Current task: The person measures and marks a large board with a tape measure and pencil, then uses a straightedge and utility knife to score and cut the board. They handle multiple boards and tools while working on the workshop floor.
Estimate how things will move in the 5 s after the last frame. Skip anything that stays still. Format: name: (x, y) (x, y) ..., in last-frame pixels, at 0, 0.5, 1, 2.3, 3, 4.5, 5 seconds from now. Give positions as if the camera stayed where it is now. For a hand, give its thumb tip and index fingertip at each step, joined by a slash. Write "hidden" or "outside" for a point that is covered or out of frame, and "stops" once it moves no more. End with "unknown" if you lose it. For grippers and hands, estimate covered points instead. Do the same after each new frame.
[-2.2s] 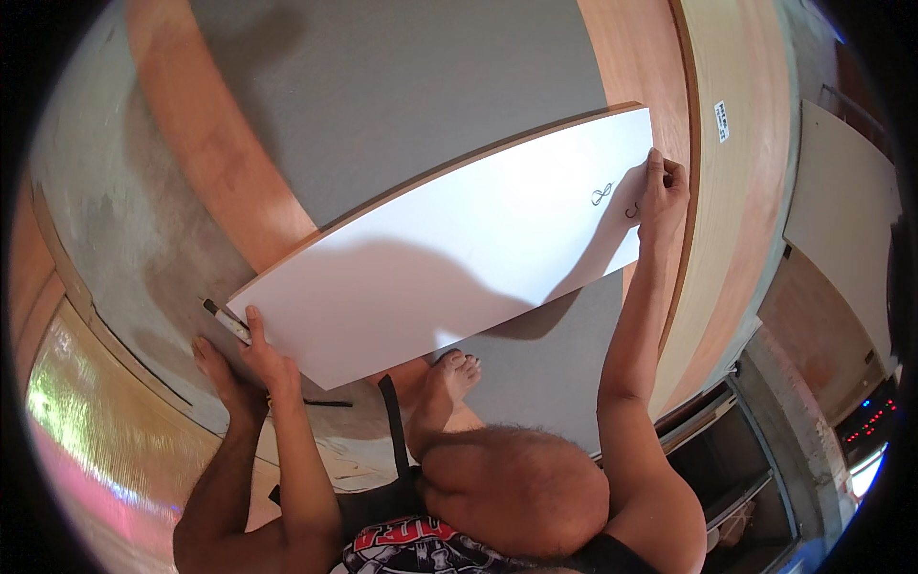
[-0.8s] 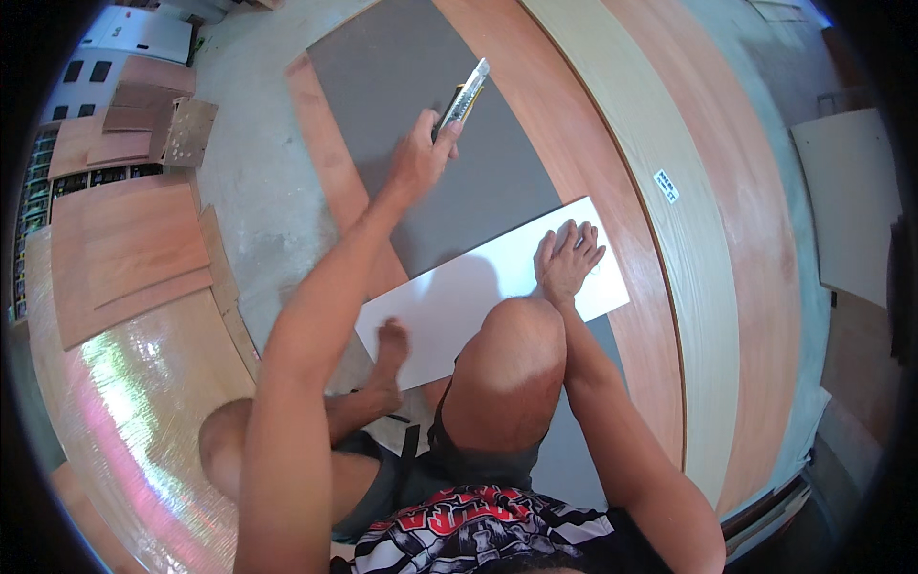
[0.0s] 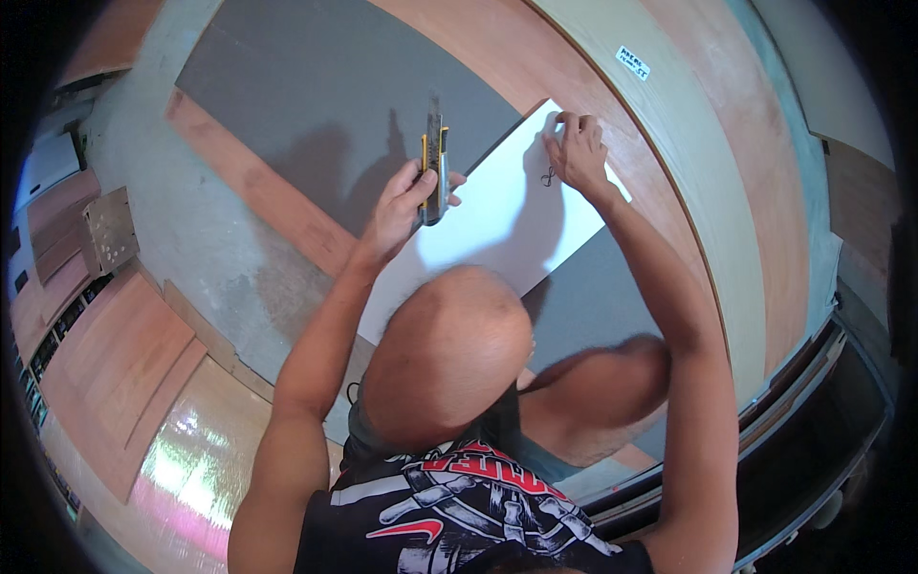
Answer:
yellow and silver utility knife: (433, 165) (490, 147) (509, 139) (395, 251) (512, 136) (518, 126) (414, 242)
left hand: (431, 162)/(446, 170) (488, 151)/(479, 165) (511, 145)/(493, 154) (401, 255)/(390, 258) (514, 140)/(498, 151) (523, 134)/(505, 145) (416, 251)/(405, 256)

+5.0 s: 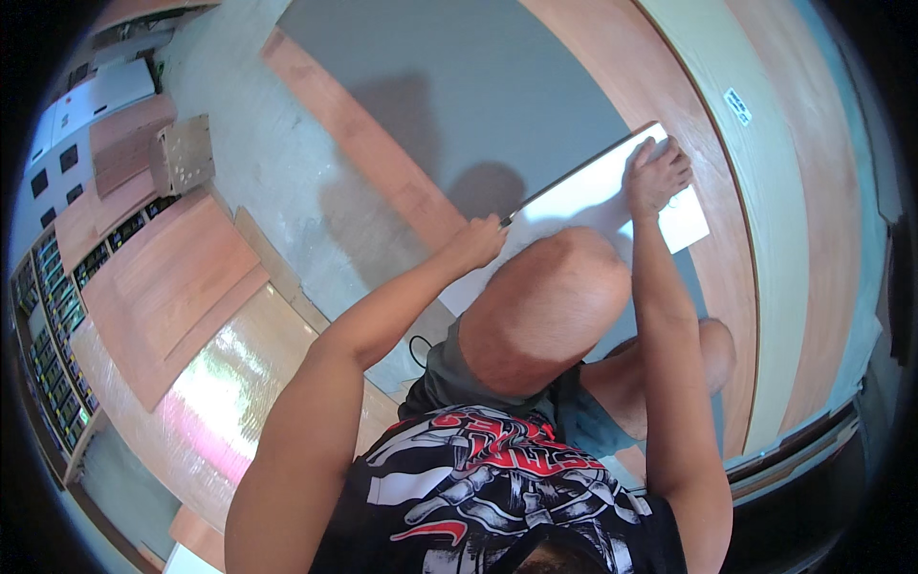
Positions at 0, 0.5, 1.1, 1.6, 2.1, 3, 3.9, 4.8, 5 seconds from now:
yellow and silver utility knife: (503, 222) (461, 253) (373, 135) (346, 107) (300, 175) hidden hidden hidden hidden
large gray laminate sheet: (452, 93) (452, 93) (448, 58) (438, 46) (332, 13) hidden hidden hidden hidden
left hand: (505, 231)/(492, 232) (467, 257)/(456, 259) (379, 118)/(366, 128) (367, 100)/(351, 99) (327, 153)/(307, 166) unknown
right hand: (648, 141)/(674, 140) (652, 140)/(674, 138) (650, 143)/(673, 139) (648, 146)/(669, 144) (650, 144)/(670, 142) (692, 329)/(693, 324) unknown

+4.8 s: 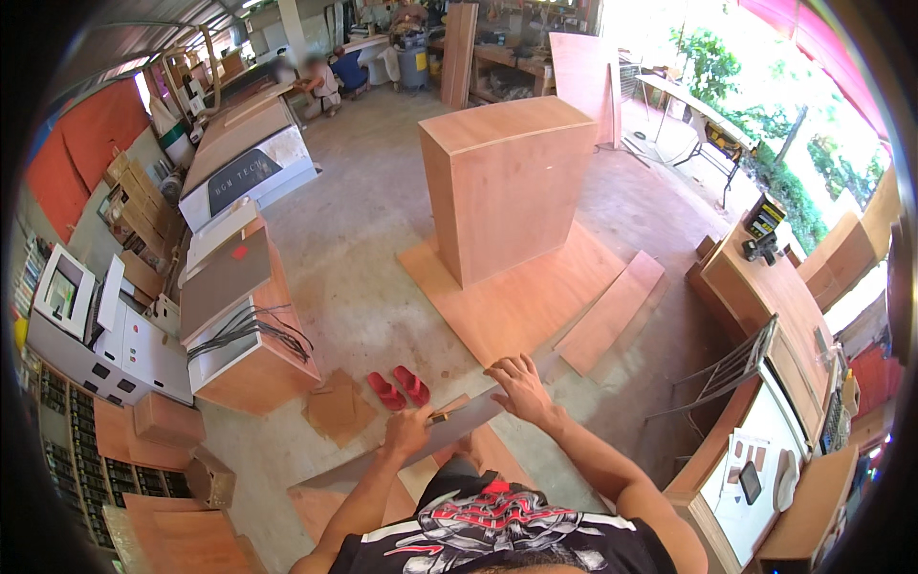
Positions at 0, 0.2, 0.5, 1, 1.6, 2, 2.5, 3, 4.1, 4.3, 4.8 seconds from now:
yellow and silver utility knife: (435, 418) (447, 367) (433, 291) (419, 76) (476, 154) (473, 166) (440, 178) stops
large gray laminate sheet: (416, 441) (417, 398) (478, 293) (521, 91) (513, 112) (506, 129) stops
left hand: (431, 423)/(429, 415) (442, 373)/(440, 365) (433, 299)/(427, 289) (428, 84)/(419, 78) (472, 157)/(473, 150) (473, 173)/(467, 164) (456, 186)/(440, 177) stops
right hand: (497, 396)/(490, 375) (498, 357)/(489, 345) (524, 264)/(522, 258) (568, 66)/(566, 60) (563, 130)/(556, 127) (568, 154)/(566, 145) (596, 155)/(595, 135) (596, 148)/(591, 130) stops

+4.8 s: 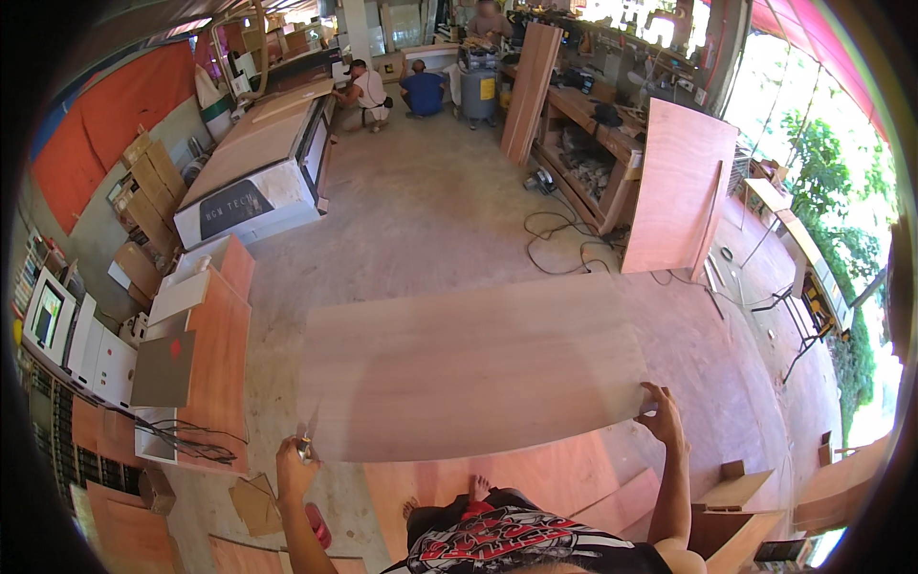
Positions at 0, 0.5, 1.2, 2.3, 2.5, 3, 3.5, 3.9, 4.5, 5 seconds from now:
yellow and silver utility knife: (304, 446) (305, 445) (302, 448) (302, 450) (303, 450) (297, 427) (286, 415) hidden hidden hidden
large gray laminate sheet: (473, 370) (475, 370) (476, 370) (476, 370) (477, 371) (465, 369) (482, 370) (513, 371) (550, 365) (502, 361)
left hand: (317, 459)/(303, 452) (315, 458)/(304, 449) (311, 456)/(301, 445) (312, 459)/(300, 447) (316, 460)/(301, 446) (318, 437)/(301, 440) (306, 425)/(292, 419) unknown
right hand: (638, 421)/(644, 385) (636, 420)/(644, 385) (638, 418)/(646, 388) (642, 419)/(648, 390) (638, 419)/(647, 389) (638, 397)/(650, 387) (629, 389)/(640, 379) (621, 381)/(632, 369) (629, 370)/(633, 361) (625, 377)/(628, 368)

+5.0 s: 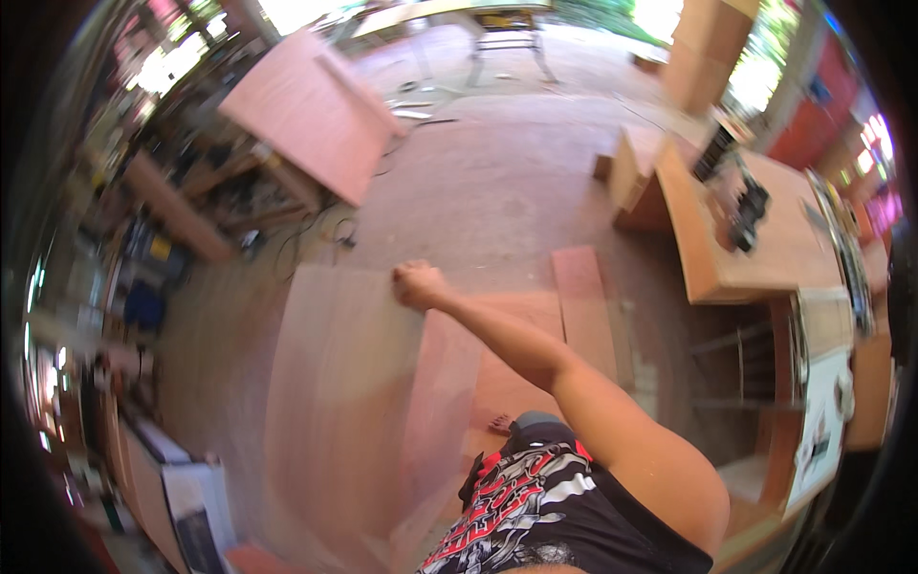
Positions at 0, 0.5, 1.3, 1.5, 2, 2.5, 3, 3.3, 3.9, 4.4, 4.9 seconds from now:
yellow and silver utility knife: hidden outside outside outside (326, 565) (331, 560) (330, 550) (326, 543) (326, 538) (341, 546) (349, 557)
large gray laminate sheet: (337, 409) (350, 424) (338, 431) (340, 435) (341, 439) (336, 441) (337, 448) (334, 454) (332, 452) (329, 456) (336, 454)
right hand: (403, 290)/(398, 281) (410, 295)/(402, 275) (404, 286)/(406, 269) (387, 280)/(393, 262) (381, 281)/(374, 258) (377, 281)/(375, 261) (346, 352)/(338, 320) (318, 483)/(297, 456) (301, 494)/(281, 477) (274, 492)/(276, 473) (278, 497)/(277, 483)

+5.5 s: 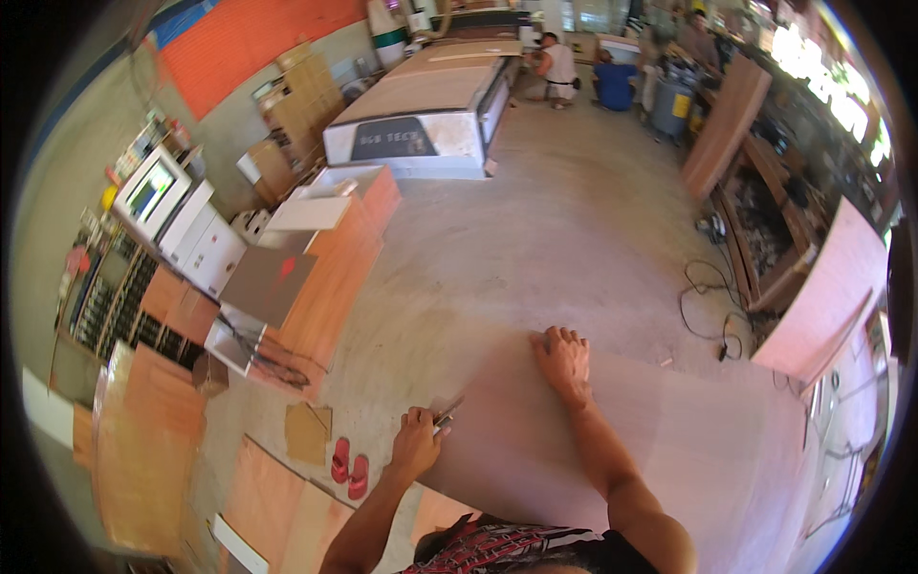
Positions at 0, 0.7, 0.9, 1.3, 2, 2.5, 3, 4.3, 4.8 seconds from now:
yellow and silver utility knife: (446, 418) outside outside outside outside outside outside outside (232, 559)
large gray laminate sheet: (602, 445) (534, 367) (534, 367) (534, 367) (534, 367) (534, 367) hidden hidden hidden
left hand: (446, 433)/(430, 419) outside outside outside outside (242, 570)/outside outside outside (233, 561)/(238, 563)
right hand: (538, 339)/(551, 336) (533, 331)/(542, 309) (497, 345)/(506, 321) (420, 380)/(426, 360) (310, 519)/(315, 512) (309, 512)/(323, 510) (215, 472)/(219, 471) (262, 553)/(273, 554) (230, 520)/(240, 521)

